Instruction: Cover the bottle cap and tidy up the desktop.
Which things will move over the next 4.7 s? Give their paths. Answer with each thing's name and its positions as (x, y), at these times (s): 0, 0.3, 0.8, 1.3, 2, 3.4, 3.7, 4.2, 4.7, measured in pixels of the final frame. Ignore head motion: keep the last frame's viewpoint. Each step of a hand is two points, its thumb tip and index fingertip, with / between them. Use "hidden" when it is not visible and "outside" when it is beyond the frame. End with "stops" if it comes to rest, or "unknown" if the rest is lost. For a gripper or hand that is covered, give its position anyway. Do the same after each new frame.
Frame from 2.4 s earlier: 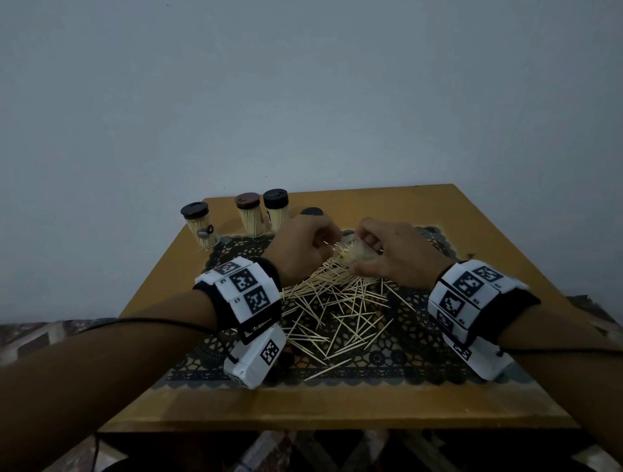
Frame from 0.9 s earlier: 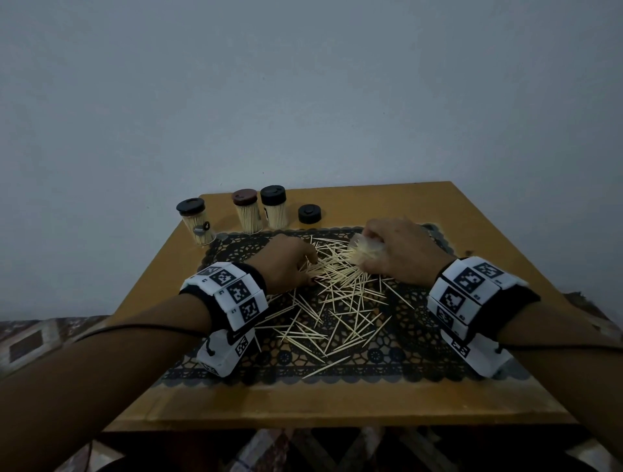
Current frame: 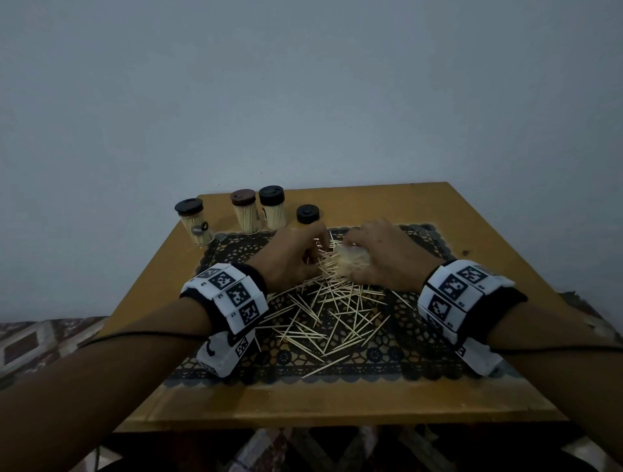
clear plastic toothpick bottle: (352, 259) (352, 254) (356, 255) (355, 255) (374, 222) (428, 187) (436, 191) (403, 202) (401, 195)
bunch of loose wooden toothpicks: (329, 284) (326, 285) (328, 287) (330, 288) (334, 283) (329, 296) (331, 296) (333, 307) (327, 277)
left hand: (321, 267)/(328, 245) (324, 254)/(330, 243) (326, 277)/(343, 245) (331, 281)/(343, 251) (333, 272)/(331, 249) (381, 264)/(388, 251) (363, 265)/(360, 264) (379, 292)/(391, 279) (393, 333)/(410, 293)
right hand: (343, 275)/(342, 247) (340, 272)/(344, 249) (343, 269)/(344, 248) (341, 267)/(345, 249) (358, 232)/(376, 224) (417, 194)/(437, 192) (424, 200)/(445, 197) (391, 212)/(408, 204) (388, 203)/(404, 197)

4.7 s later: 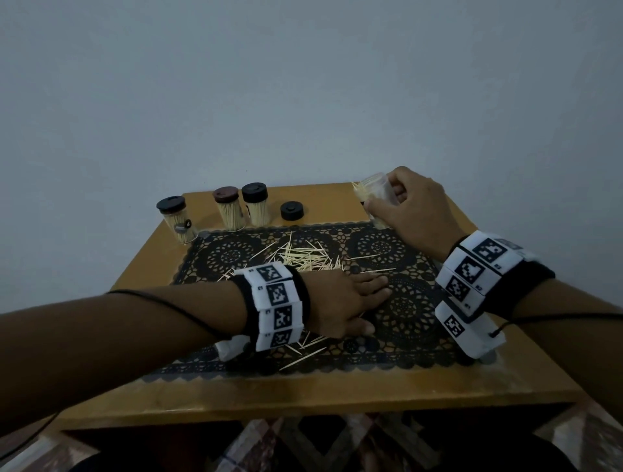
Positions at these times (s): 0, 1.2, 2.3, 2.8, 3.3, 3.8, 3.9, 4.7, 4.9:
clear plastic toothpick bottle: (377, 191) (375, 182) (339, 218) (339, 227) (343, 231) (333, 246) stops
bunch of loose wooden toothpicks: (307, 272) (300, 285) (317, 286) (314, 281) (307, 273) (302, 274) stops
left hand: (371, 325)/(389, 287) (310, 238)/(310, 231) (320, 294)/(311, 266) (301, 278)/(309, 261) (293, 267)/(294, 263) (306, 253)/(310, 240) (316, 249)/(320, 230) (300, 244)/(302, 234) (310, 237)/(314, 237)
right hand: (364, 199)/(380, 193) (365, 190)/(381, 181) (327, 226)/(341, 215) (325, 237)/(340, 227) (331, 246)/(340, 231) (322, 264)/(325, 244) (324, 263)/(326, 244) (322, 257)/(330, 237) (317, 263)/(323, 238)

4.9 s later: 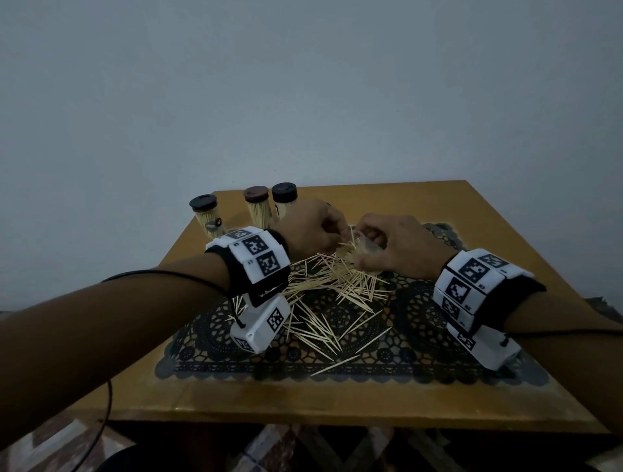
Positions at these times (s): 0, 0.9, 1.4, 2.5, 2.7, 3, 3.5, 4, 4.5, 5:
clear plastic toothpick bottle: (363, 247) (387, 211) (386, 212) (381, 220) (380, 223) (374, 236) (366, 246) (366, 238) (366, 240) (362, 245)
bunch of loose wooden toothpicks: (333, 279) (342, 290) (344, 290) (346, 274) (340, 265) (330, 261) (334, 270) (335, 265) (335, 266) (331, 275)
left hand: (343, 239)/(347, 239) (364, 281)/(361, 252) (359, 297)/(360, 265) (343, 265)/(345, 264) (329, 254)/(334, 251) (315, 242)/(318, 240) (347, 255)/(347, 235) (320, 233)/(329, 238) (332, 237)/(340, 217) (323, 250)/(350, 235)
right hand: (350, 266)/(355, 241) (371, 221)/(391, 213) (370, 224)/(389, 214) (368, 230)/(383, 216) (366, 235)/(379, 218) (364, 251)/(370, 228) (357, 266)/(358, 242) (352, 251)/(368, 233) (353, 256)/(362, 234) (352, 263)/(356, 239)

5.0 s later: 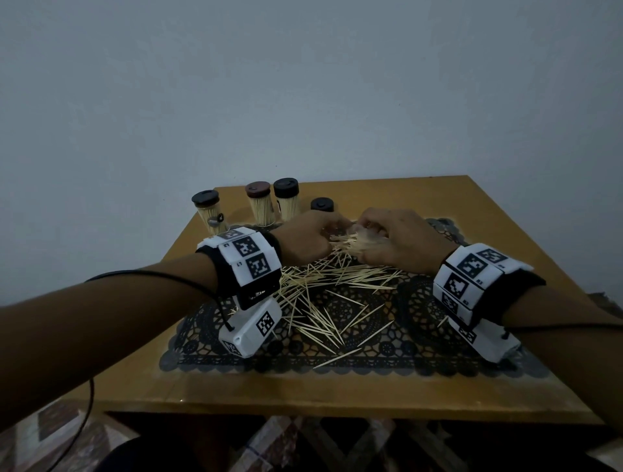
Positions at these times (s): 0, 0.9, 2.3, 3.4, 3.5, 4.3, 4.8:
clear plastic toothpick bottle: (364, 239) (366, 242) (396, 195) (406, 192) (406, 192) (445, 191) (406, 190)
bunch of loose wooden toothpicks: (333, 270) (332, 274) (331, 280) (328, 300) (328, 301) (314, 275) (303, 268)
left hand: (325, 244)/(352, 229) (323, 249)/(360, 250) (332, 245)/(347, 248) (387, 284)/(403, 260) (380, 289)/(398, 266) (437, 344)/(455, 310) (406, 308)/(417, 274)
right hand: (354, 257)/(357, 234) (353, 259)/(356, 234) (377, 204)/(396, 193) (391, 200)/(409, 195) (390, 200)/(409, 195) (427, 199)/(450, 190) (390, 199)/(409, 191)

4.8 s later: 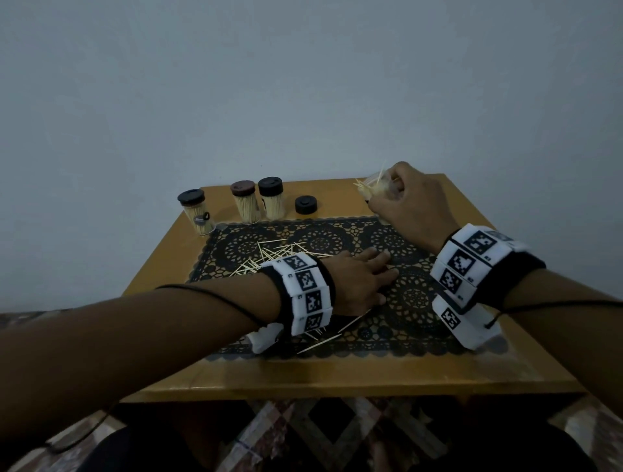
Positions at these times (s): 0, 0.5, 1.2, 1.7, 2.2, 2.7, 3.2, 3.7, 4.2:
clear plastic toothpick bottle: (381, 188) (386, 186) (370, 185) (354, 205) (342, 228) (344, 227) (347, 236) (348, 240) (349, 242)
bunch of loose wooden toothpicks: (287, 263) (303, 302) (301, 282) (283, 264) (293, 277) (301, 273) (309, 271) (311, 269) (312, 261)
left hand: (383, 297)/(393, 266) (338, 283)/(354, 264) (309, 303)/(317, 291) (338, 318)/(357, 291) (297, 289)/(297, 251) (301, 299)/(308, 245) (303, 280)/(308, 254) (303, 270)/(301, 267) (299, 260)/(291, 262)
right hand: (366, 196)/(383, 189) (372, 196)/(389, 185) (359, 195)/(374, 183) (345, 215)/(354, 203) (330, 241)/(342, 229) (333, 238)/(349, 230) (336, 251)/(341, 230) (338, 256)/(345, 233) (341, 257)/(344, 234)

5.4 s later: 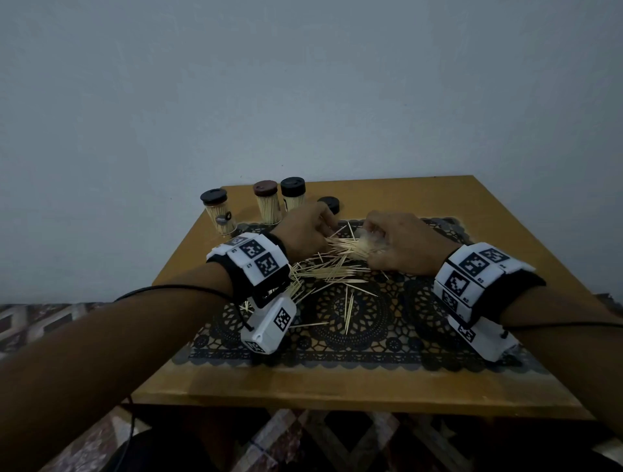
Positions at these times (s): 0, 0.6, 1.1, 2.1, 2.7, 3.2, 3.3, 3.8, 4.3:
bunch of loose wooden toothpicks: (341, 251) (341, 246) (344, 257) (339, 257) (343, 261) (341, 262) (336, 267) (340, 269) (342, 271)
left hand: (325, 242)/(334, 226) (320, 237)/(330, 224) (330, 270)/(337, 239) (334, 228)/(349, 213) (338, 231)/(344, 226) (321, 260)/(351, 240) (316, 251)/(338, 233) (334, 283)/(324, 266) (330, 271)/(333, 258)

